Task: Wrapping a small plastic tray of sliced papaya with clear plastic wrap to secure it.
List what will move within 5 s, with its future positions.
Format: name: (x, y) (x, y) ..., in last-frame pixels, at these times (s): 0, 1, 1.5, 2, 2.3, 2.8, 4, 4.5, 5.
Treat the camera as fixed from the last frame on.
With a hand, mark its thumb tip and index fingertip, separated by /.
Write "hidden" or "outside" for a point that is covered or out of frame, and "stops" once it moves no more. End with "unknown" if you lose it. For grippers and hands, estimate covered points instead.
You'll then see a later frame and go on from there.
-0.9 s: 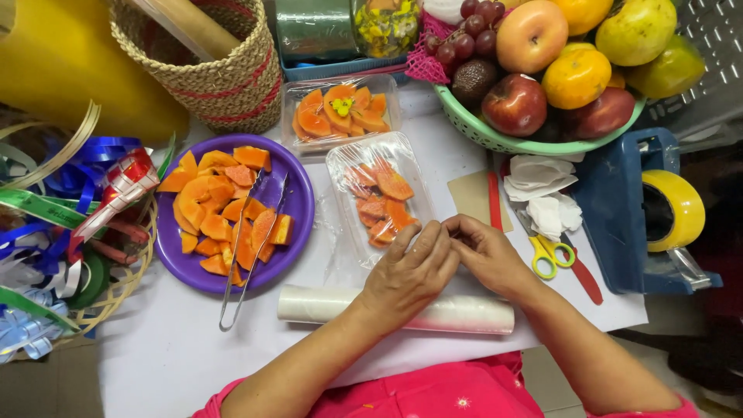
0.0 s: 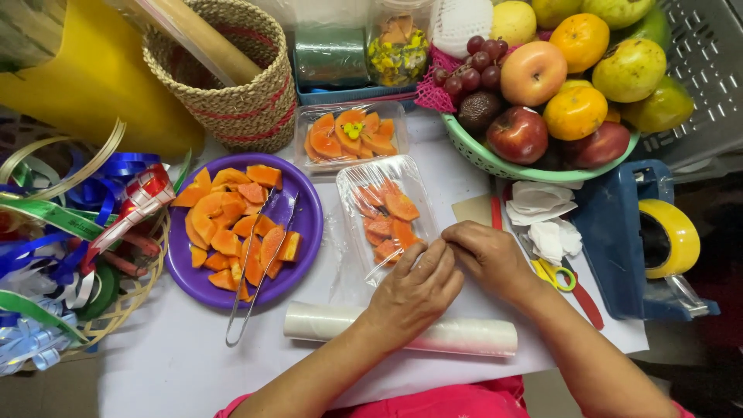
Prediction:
clear plastic tray of papaya slices covered in cling wrap: (387, 217) (399, 222) (407, 224) (403, 224) (405, 224) (406, 225) (406, 222) (407, 224) (412, 225)
left hand: (447, 272)/(447, 274) (360, 245)/(353, 224) (368, 252)/(357, 234) (375, 252)/(364, 242) (377, 257)/(366, 245) (368, 247)/(361, 223) (380, 297)/(363, 225) (384, 298)/(366, 228) (388, 310)/(367, 227)
right hand: (449, 245)/(444, 242) (442, 218)/(442, 202) (481, 214)/(482, 257) (454, 223)/(443, 229) (454, 222)/(452, 198) (453, 221)/(447, 202) (452, 223)/(444, 203) (449, 225)/(444, 204) (455, 219)/(450, 201)

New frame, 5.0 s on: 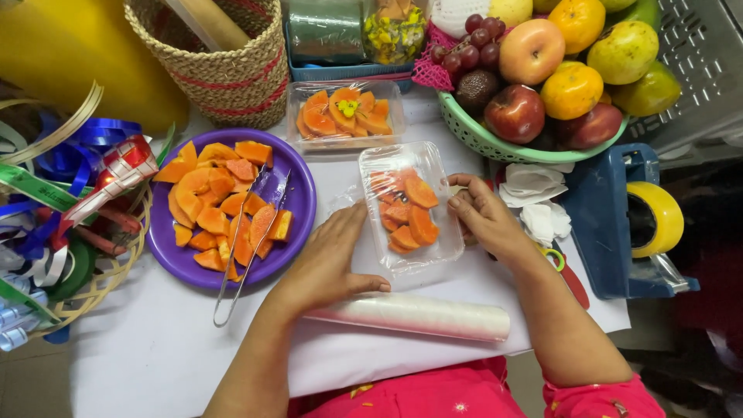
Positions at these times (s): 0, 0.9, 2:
red utility knife: (490, 186) (491, 230) (499, 202)
left hand: (387, 289)/(365, 206) (352, 235)/(351, 193) (352, 234)/(345, 204)
right hand: (453, 200)/(447, 183) (484, 181)/(480, 165) (509, 240)/(511, 213)

